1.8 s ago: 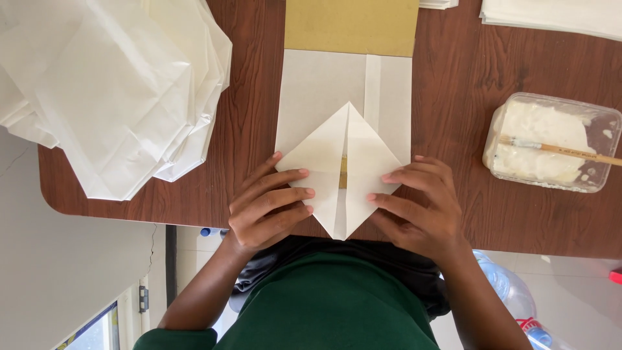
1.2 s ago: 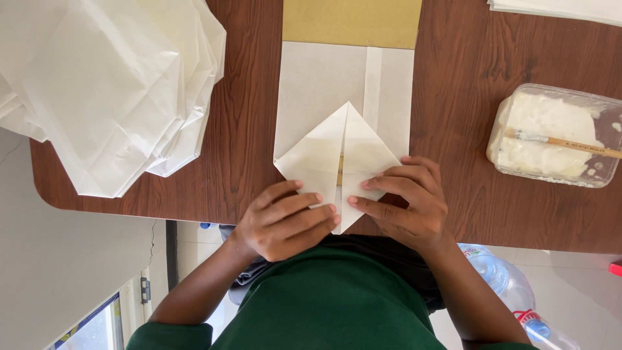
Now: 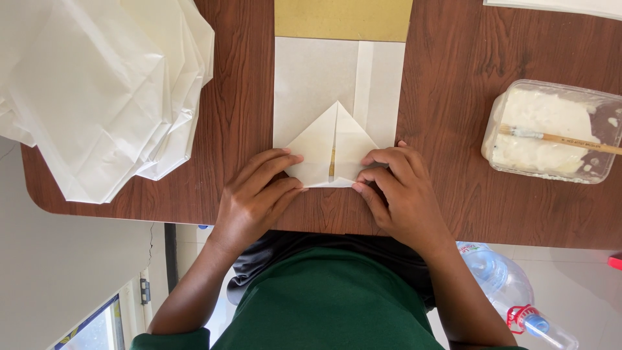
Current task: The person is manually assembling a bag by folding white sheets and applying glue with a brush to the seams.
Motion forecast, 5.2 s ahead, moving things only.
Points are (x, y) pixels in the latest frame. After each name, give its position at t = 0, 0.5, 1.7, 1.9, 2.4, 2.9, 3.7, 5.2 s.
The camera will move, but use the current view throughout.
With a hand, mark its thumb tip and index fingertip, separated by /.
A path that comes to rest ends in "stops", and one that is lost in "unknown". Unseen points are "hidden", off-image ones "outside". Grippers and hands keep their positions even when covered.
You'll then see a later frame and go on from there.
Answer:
left hand: (304, 180)/(300, 183) (307, 177)/(302, 179) (322, 160)/(311, 167) (318, 159)/(315, 153) (310, 178)/(322, 161) (305, 185)/(318, 163) (303, 183)/(315, 163) (314, 139)/(320, 136)
right hand: (357, 181)/(363, 182) (349, 183)/(357, 178) (340, 156)/(352, 164) (341, 157)/(352, 164) (340, 160)/(371, 153) (338, 181)/(369, 133) (342, 175)/(365, 123) (312, 235)/(323, 220)

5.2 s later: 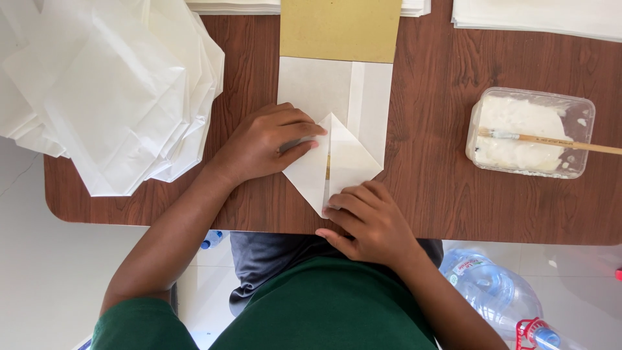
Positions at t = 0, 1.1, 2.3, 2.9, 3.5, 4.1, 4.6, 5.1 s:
wooden glue brush: (575, 145) (575, 145) outside outside outside (620, 177) (606, 135) (464, 143)
left hand: (315, 141)/(321, 138) (314, 145)/(333, 112) (334, 141)/(341, 119) (329, 144)/(328, 119) (331, 138)/(341, 116) (323, 143)/(338, 109) (318, 145)/(331, 117) (318, 159)/(333, 110)
right hand: (316, 229)/(326, 217) (521, 210)/(534, 200) outside outside outside outside outside (473, 150)/(472, 141)

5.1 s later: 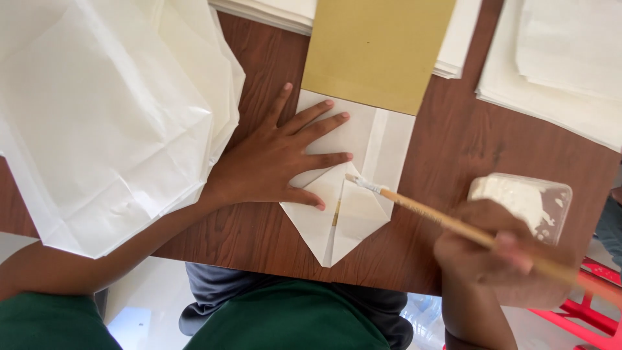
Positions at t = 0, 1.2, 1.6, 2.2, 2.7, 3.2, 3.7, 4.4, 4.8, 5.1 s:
wooden glue brush: (486, 240) (402, 273) (405, 274) (413, 264) (426, 270) (430, 263) (446, 262) (466, 268) (473, 271) (470, 263)
right hand: (500, 258)/(506, 257) (417, 308)/(427, 291) (433, 323)/(432, 289) (432, 304)/(433, 277) (449, 306)/(438, 278) (444, 298)/(436, 270) (470, 301)/(457, 267) (481, 290)/(461, 265) (480, 282)/(463, 266) (476, 271)/(458, 253)

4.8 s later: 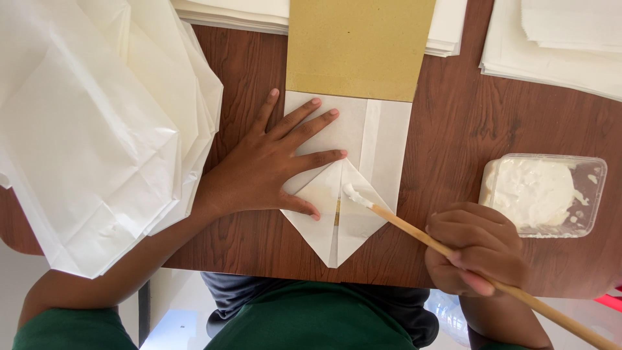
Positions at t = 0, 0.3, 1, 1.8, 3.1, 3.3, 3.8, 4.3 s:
wooden glue brush: (474, 269) (472, 261) (476, 257) (481, 252) (458, 262) (434, 279) (456, 277) (482, 260)
right hand: (478, 282)/(467, 263) (475, 270)/(461, 249) (478, 269)/(465, 248) (476, 255)/(462, 235) (452, 279)/(448, 253) (424, 289)/(427, 262) (448, 287)/(441, 263) (504, 289)/(490, 254)

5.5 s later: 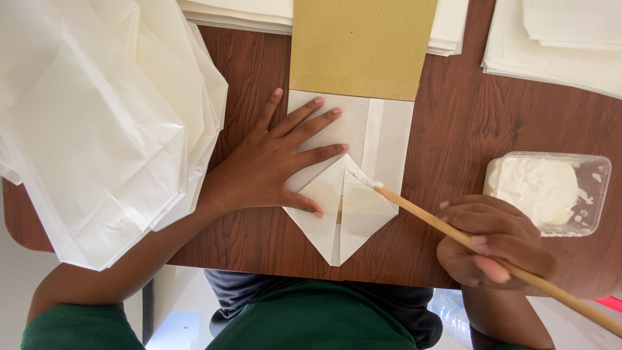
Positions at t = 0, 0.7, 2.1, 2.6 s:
white paper bag: (346, 171) (345, 171) (360, 177) (370, 179)
wooden glue brush: (486, 253) (484, 265) outside outside
left hand: (324, 217)/(344, 148) (324, 217)/(344, 149) (335, 210)/(355, 156) (350, 224)/(357, 158)
right hand: (484, 257)/(487, 247) (467, 263)/(460, 246) outside outside

